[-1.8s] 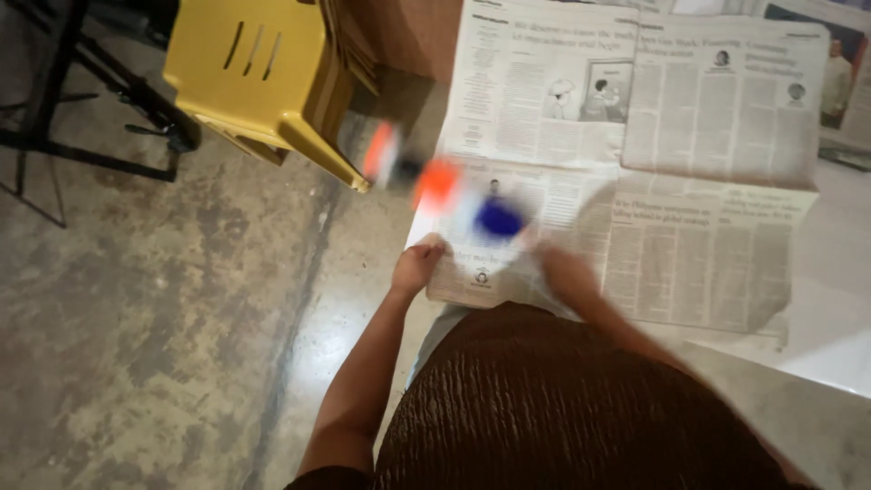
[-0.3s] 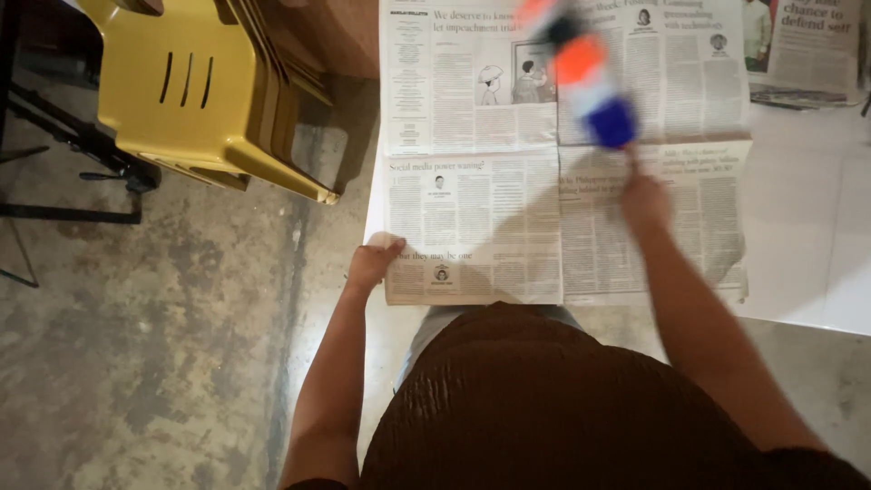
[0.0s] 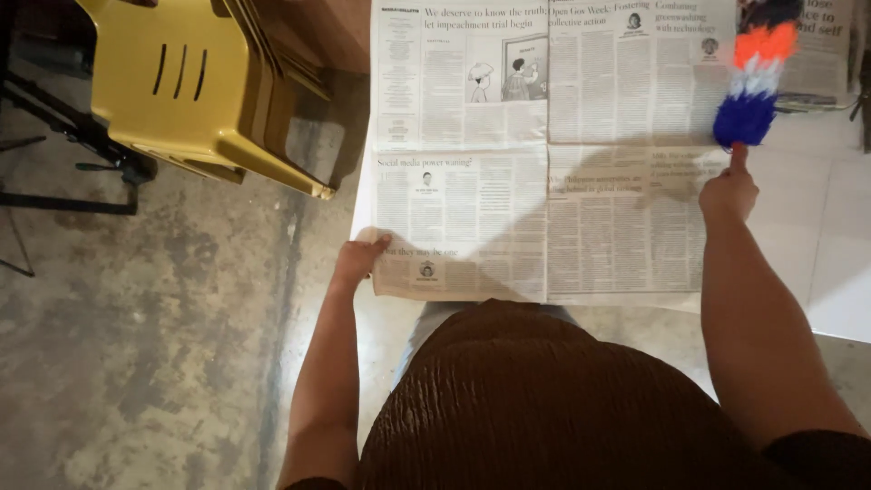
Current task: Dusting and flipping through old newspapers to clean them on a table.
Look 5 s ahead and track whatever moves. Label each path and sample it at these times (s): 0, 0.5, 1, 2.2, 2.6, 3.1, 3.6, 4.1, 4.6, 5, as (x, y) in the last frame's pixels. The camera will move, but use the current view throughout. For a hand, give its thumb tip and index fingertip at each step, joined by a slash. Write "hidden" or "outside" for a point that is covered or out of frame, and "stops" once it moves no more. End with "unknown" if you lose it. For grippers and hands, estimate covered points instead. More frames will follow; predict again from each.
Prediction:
multicolored feather duster: (755, 76) (667, 147) (630, 129) (720, 152) (830, 219) (770, 163) (748, 166) (666, 95) (482, 129) (440, 148)
open broadsheet newspaper: (547, 143) (561, 134) (580, 124) (549, 106) (546, 110) (543, 103) (546, 120) (541, 121) (558, 115) (563, 108)
left hand: (385, 241)/(375, 256) (404, 232)/(399, 231) (414, 212)/(411, 217) (391, 197)/(388, 196) (395, 203)/(365, 163) (395, 209)/(382, 172) (394, 217)/(390, 197) (391, 218)/(390, 200) (381, 205)/(387, 193) (363, 189)/(380, 180)
right hand: (729, 182)/(739, 143) (649, 248)/(644, 238) (655, 232)/(645, 205) (680, 249)/(688, 248) (719, 238)/(729, 242) (687, 229)/(698, 240) (677, 248)/(692, 251) (560, 206)/(585, 206) (474, 241)/(482, 241) (460, 247)/(479, 230)

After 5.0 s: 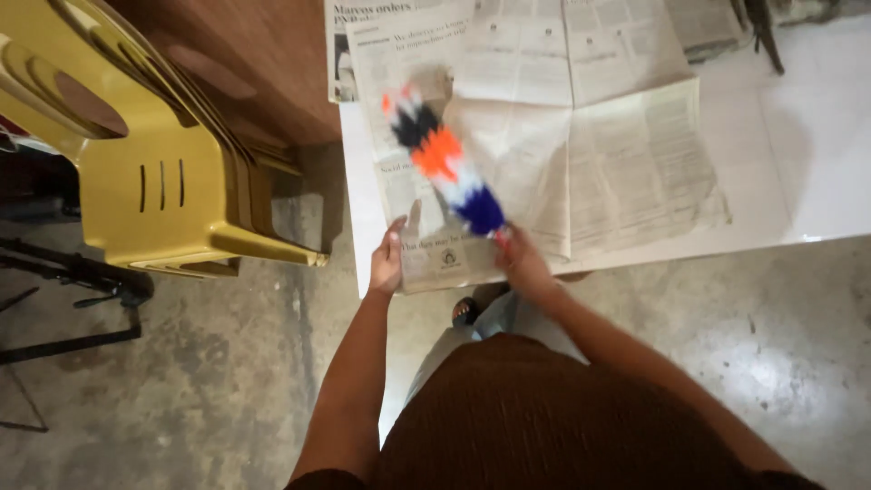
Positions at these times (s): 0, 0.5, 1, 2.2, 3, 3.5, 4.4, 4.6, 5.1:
multicolored feather duster: (453, 174) (454, 182) (434, 208) (440, 150) (519, 203) (792, 159) (856, 62) (731, 52) (655, 73)
open broadsheet newspaper: (561, 109) (557, 116) (533, 128) (536, 128) (555, 125) (559, 124) (559, 106) (573, 102) (570, 101)
left hand: (392, 229)/(404, 218) (413, 250)/(409, 224) (418, 238)/(399, 217) (420, 239)/(415, 223) (415, 218)/(412, 202) (414, 223)/(412, 209) (478, 204)/(465, 177) (583, 191)/(567, 156) (441, 227)/(435, 224)
right hand: (496, 260)/(510, 240) (497, 272)/(513, 242) (493, 282)/(500, 251) (505, 226)/(508, 227) (600, 250)/(606, 249) (735, 245)/(748, 261) (746, 172)/(760, 180) (637, 195)/(651, 193) (659, 177)/(628, 187)

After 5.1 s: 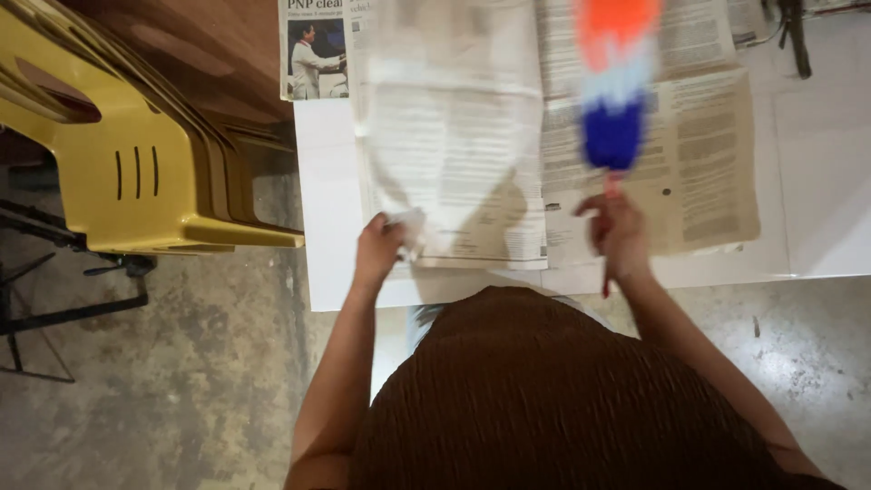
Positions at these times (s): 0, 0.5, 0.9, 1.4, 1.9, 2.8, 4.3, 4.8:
multicolored feather duster: (614, 79) (575, 99) (496, 105) (492, 67) (520, 17) (695, 22) (561, 165) (783, 137)
open broadsheet newspaper: (542, 98) (527, 105) (523, 112) stops
left hand: (402, 228)/(397, 224) (388, 252)/(394, 232) (371, 248)/(380, 237) (369, 244)/(368, 240) (379, 260)/(372, 243) (379, 261)/(371, 243) (371, 250)/(373, 237) (370, 253)/(371, 242)
right hand: (614, 193)/(582, 201) (595, 205)/(598, 196) (547, 203)/(538, 175) (545, 165)/(533, 149) (525, 124)/(522, 96) (670, 150)/(670, 132) (631, 261)/(627, 261) (723, 238)/(731, 223)

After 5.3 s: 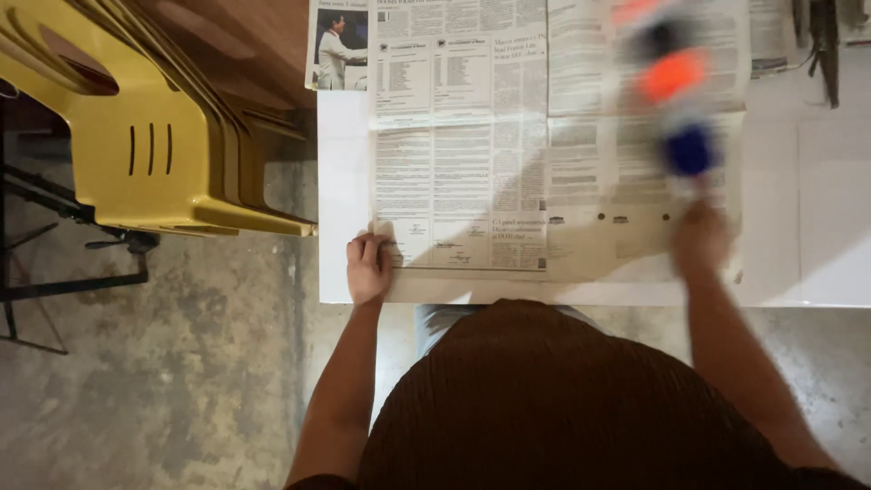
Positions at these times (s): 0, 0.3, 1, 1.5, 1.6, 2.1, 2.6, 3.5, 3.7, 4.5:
multicolored feather duster: (678, 103) (693, 77) (795, 83) (789, 138) (800, 134) (807, 86) (468, 92) (547, 71) (612, 41) (513, 84)
open broadsheet newspaper: (547, 118) (547, 118) (547, 118) (554, 108) (556, 105) (558, 104) (560, 106) (544, 116) stops
left hand: (384, 253)/(386, 240) (383, 257)/(385, 242) (385, 256)/(387, 242) (389, 243)/(391, 234) (391, 239)/(393, 230) (393, 238)/(383, 212) (427, 209)/(399, 179) (387, 245)/(380, 228) stops
right hand: (692, 221)/(688, 223) (688, 196)/(680, 202) (766, 193)/(771, 184) (709, 250)/(731, 248) (724, 243)/(741, 241) (685, 203)/(703, 204) (463, 237)/(469, 220) (598, 152)/(602, 160) (616, 136)/(619, 145) (574, 157)/(575, 161)

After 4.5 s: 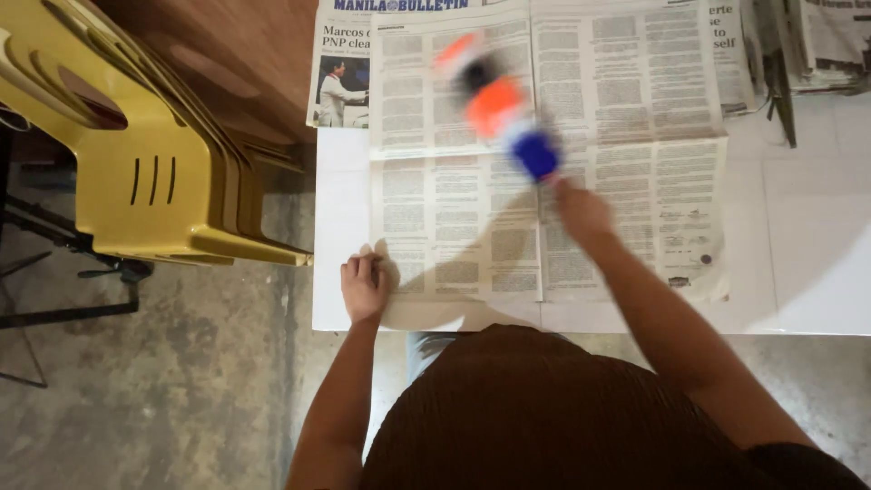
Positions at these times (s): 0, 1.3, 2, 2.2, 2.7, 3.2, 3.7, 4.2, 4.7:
multicolored feather duster: (509, 125) (497, 207) (717, 155) (695, 135) (435, 191) (545, 108) (550, 104) (458, 169) (520, 145)
left hand: (385, 269)/(381, 258) (416, 238)/(403, 213) (414, 237)/(402, 209) (416, 237)/(406, 211) (396, 225)/(404, 214) (382, 229)/(370, 205) (392, 263)/(375, 212) stops
right hand: (566, 192)/(568, 197) (562, 269)/(574, 279) (666, 257)/(671, 256) (610, 231)/(625, 236) (495, 282)/(494, 271) (571, 199)/(565, 191) (565, 188)/(559, 163) (525, 238)/(523, 237) (562, 230)/(562, 226)

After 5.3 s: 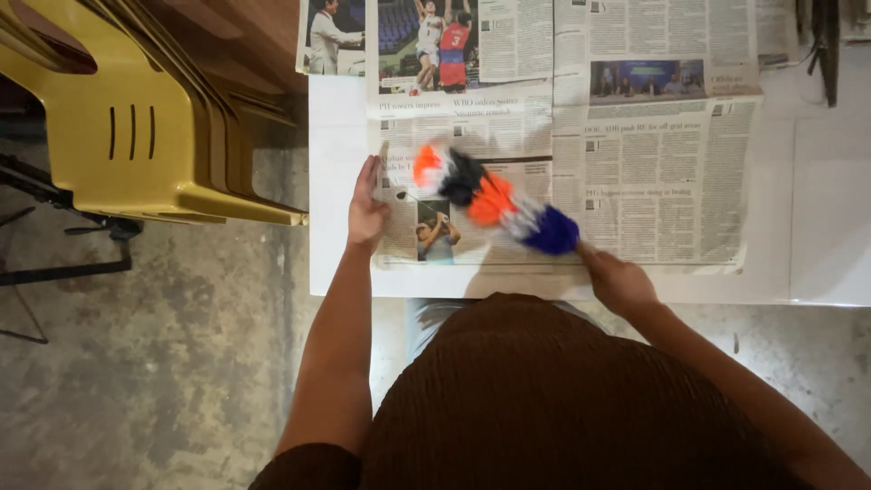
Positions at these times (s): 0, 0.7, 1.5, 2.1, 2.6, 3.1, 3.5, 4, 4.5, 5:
multicolored feather duster: (506, 208) (805, 129) (722, 86) (778, 68) (762, 71) (687, 51) (868, 133) outside (417, 210) (471, 110)
open broadsheet newspaper: (553, 105) (546, 104) (532, 147) (540, 136) (538, 140) (535, 134) (559, 125) (566, 119) (566, 114) (566, 128)
left hand: (385, 214)/(369, 158) (386, 208)/(388, 165) (505, 197)/(496, 159) (502, 196)/(501, 144) (512, 217)/(499, 155) (551, 216)/(512, 168) (403, 166)/(406, 173) (391, 211)/(386, 202) (391, 222)/(381, 196) (407, 226)/(403, 221)
right hand: (592, 261)/(572, 233) (715, 224)/(736, 232) (623, 201)/(639, 201) (625, 210)/(683, 224) (622, 220)/(670, 232) (587, 194)/(618, 204) (742, 157)/(782, 177) (804, 156)/(842, 152) (495, 241)/(507, 243) (531, 195)/(527, 194)

